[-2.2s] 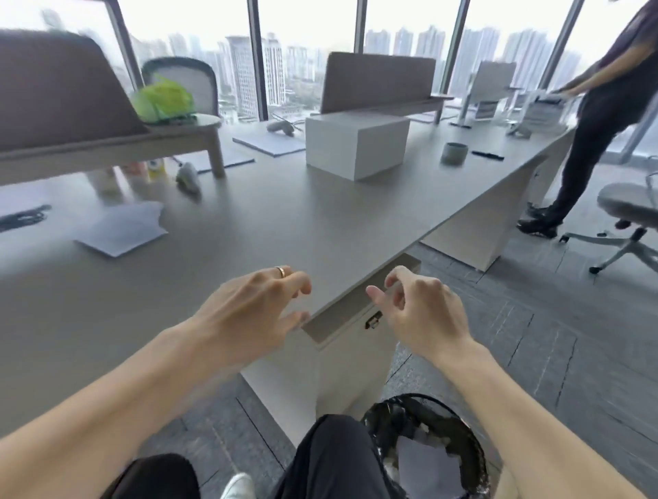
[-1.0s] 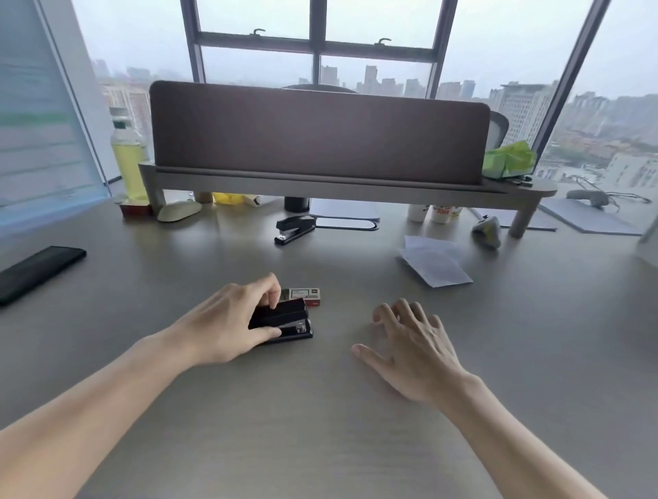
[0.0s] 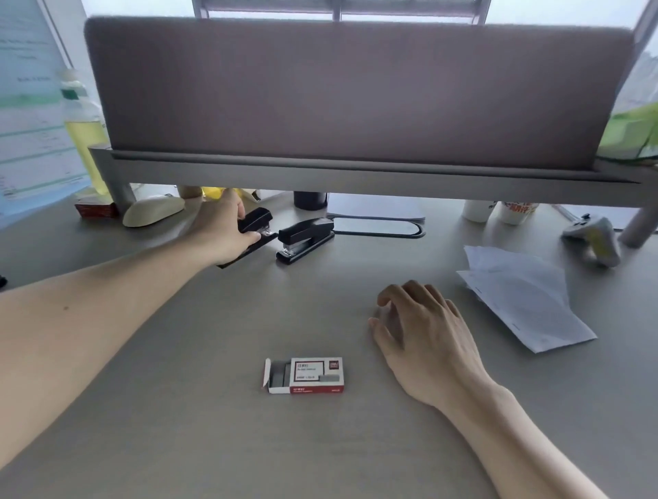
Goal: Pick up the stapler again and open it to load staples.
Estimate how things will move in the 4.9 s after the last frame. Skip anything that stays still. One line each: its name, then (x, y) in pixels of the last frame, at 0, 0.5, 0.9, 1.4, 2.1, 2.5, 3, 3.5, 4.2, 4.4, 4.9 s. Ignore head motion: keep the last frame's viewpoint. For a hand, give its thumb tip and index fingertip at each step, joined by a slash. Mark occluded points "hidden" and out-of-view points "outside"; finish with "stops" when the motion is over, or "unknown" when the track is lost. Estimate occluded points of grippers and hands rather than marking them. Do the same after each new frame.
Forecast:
black stapler: (250, 234) (264, 228) (272, 229) (267, 235) (258, 246) stops
black stapler: (305, 240) (305, 240) (305, 240) (318, 233) outside outside outside outside outside outside outside
left hand: (260, 234)/(238, 217) (273, 228)/(250, 212) (277, 220)/(262, 212) (307, 231)/(298, 216) outside (224, 425)/(320, 450) outside outside/(356, 497) outside/(368, 490) outside/(371, 495) outside/(353, 480)
right hand: (373, 318)/(379, 306) (372, 318)/(377, 307) (372, 316)/(377, 302) (375, 319)/(381, 306) outside/(421, 483) outside/(426, 494) (418, 496)/(429, 492) outside/(388, 488) outside/(377, 441) outside/(376, 446) outside/(376, 447)

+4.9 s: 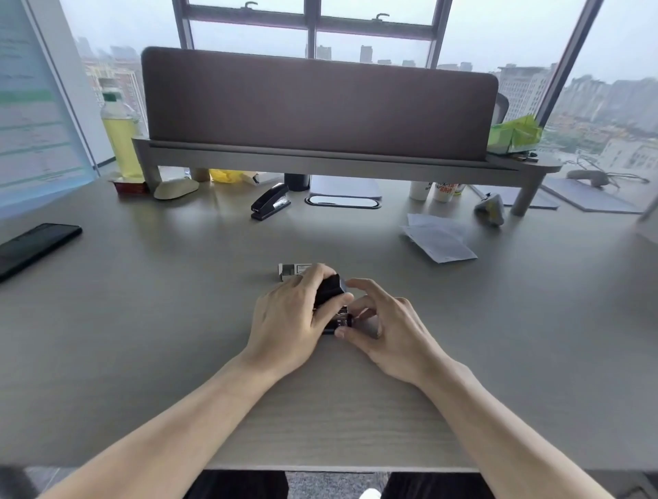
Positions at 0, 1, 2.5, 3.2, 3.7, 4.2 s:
black stapler: (330, 307) (285, 312) (283, 321) stops
left hand: (348, 292)/(331, 284) (197, 282)/(208, 273) (296, 250)/(299, 253) (276, 258)/(285, 265) (282, 271)/(288, 271) (283, 270)/(275, 266)
right hand: (337, 330)/(342, 282) (336, 331)/(341, 285) (360, 265)/(348, 269) (317, 271)/(315, 270) stops

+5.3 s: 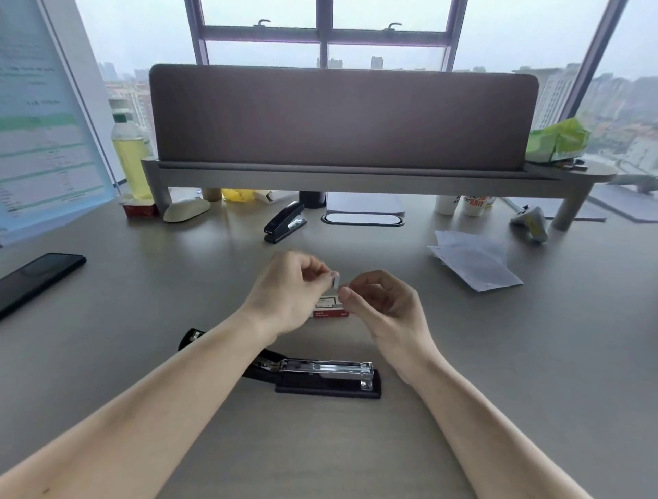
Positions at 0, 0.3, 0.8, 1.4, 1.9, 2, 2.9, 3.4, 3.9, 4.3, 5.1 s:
black stapler: (298, 372) (298, 372) (298, 372) (298, 372) (321, 375) (320, 375) (319, 371) (330, 373) (310, 367) (332, 366) (366, 364)
small strip of staples: (336, 280) (344, 284) (341, 300) (347, 317) (348, 361) (349, 362) hidden hidden hidden hidden hidden
left hand: (334, 272)/(331, 288) (344, 277)/(340, 291) (336, 299)/(336, 296) (348, 321)/(347, 317) (346, 365)/(347, 359) (346, 367)/(347, 360) (345, 381)/(343, 368) (351, 381)/(352, 367) (267, 372)/(269, 351) (359, 375)/(361, 353) (371, 317)/(353, 358)
right hand: (342, 292)/(349, 293) (342, 292)/(349, 297) (337, 307)/(345, 310) (368, 311)/(372, 318) (349, 392)/(360, 367) (349, 393)/(360, 368) (349, 391)/(361, 367) (350, 391)/(359, 366) (349, 390)/(360, 366) (351, 388)/(369, 373) (350, 391)/(365, 329)

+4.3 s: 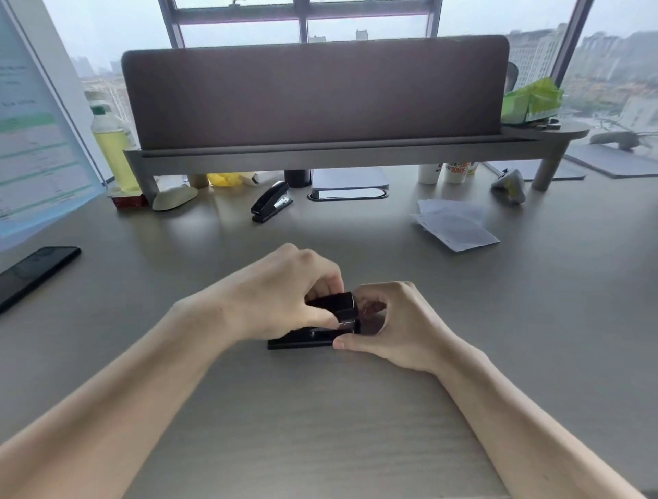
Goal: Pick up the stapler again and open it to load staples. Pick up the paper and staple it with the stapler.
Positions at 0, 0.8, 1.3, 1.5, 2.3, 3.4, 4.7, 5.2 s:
black stapler: (317, 323) (348, 320) (338, 325) (338, 325) (338, 325) (332, 328) stops
white sheet of paper: (456, 230) (456, 230) (456, 230) (456, 230) (454, 226) (420, 304) (399, 317) (398, 319)
left hand: (339, 327)/(341, 308) (350, 277)/(335, 315) (407, 245)/(389, 262) (418, 288)/(399, 288) (423, 290)/(397, 288) (356, 265)/(351, 297) (367, 254)/(365, 266) (365, 259)/(365, 268)
right hand: (335, 341)/(351, 326) (335, 343)/(345, 287) (433, 237)/(409, 269) (446, 238)/(430, 266) (453, 234)/(476, 230) (440, 285)/(432, 282) (426, 293)/(434, 306) (426, 292)/(436, 305)

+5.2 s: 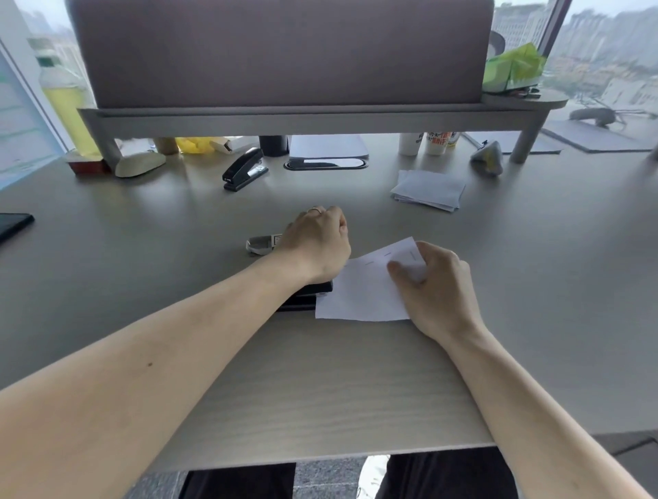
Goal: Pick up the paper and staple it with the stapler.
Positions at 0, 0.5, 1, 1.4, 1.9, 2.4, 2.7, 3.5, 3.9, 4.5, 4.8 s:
black stapler: (305, 297) (304, 298) (306, 300) (307, 301) (307, 301) (306, 305) (303, 292) (288, 282) (274, 280) (269, 288) (269, 288)
white sheet of paper: (370, 286) (370, 284) (371, 283) (370, 283) (370, 284) (371, 285) (368, 284) (367, 282) (369, 282) (346, 269) (325, 325)
left hand: (338, 226)/(339, 236) (336, 230)/(338, 239) (336, 231)/(337, 241) (339, 230)/(337, 239) (344, 231)/(339, 240) (349, 233)/(343, 239) (344, 201)/(336, 228) (314, 297)/(314, 279) (297, 296)/(295, 272) (305, 236)/(310, 253) (305, 272)/(290, 282)
right hand: (399, 258)/(408, 271) (398, 257)/(409, 271) (400, 260)/(406, 269) (399, 261)/(407, 271) (400, 259)/(409, 272) (400, 259)/(415, 275) (401, 260)/(414, 276) (400, 260)/(406, 275) (402, 261)/(405, 277) (404, 225)/(409, 226) (319, 281)/(330, 278)

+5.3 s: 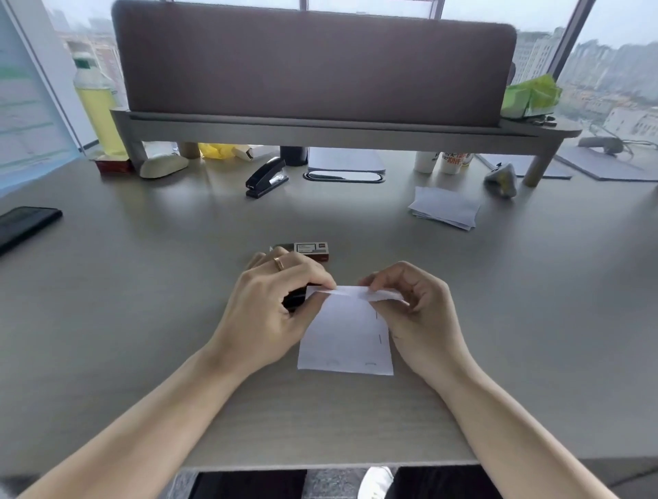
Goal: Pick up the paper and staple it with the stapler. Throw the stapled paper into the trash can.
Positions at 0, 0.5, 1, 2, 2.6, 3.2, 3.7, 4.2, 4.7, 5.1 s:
white sheet of paper: (347, 329) (346, 331) (345, 332) (355, 330) (369, 249) (380, 252) (646, 296) outside outside outside
left hand: (325, 284)/(328, 289) (327, 287)/(325, 290) (327, 288)/(326, 290) (346, 270)/(349, 264) (317, 238)/(329, 245) (333, 247)/(335, 254) (520, 296)/(520, 281) outside outside outside
right hand: (377, 303)/(373, 300) (378, 302)/(374, 299) (378, 303)/(374, 300) (376, 284)/(376, 285) (405, 267)/(401, 280) (427, 263)/(416, 276) outside outside outside outside

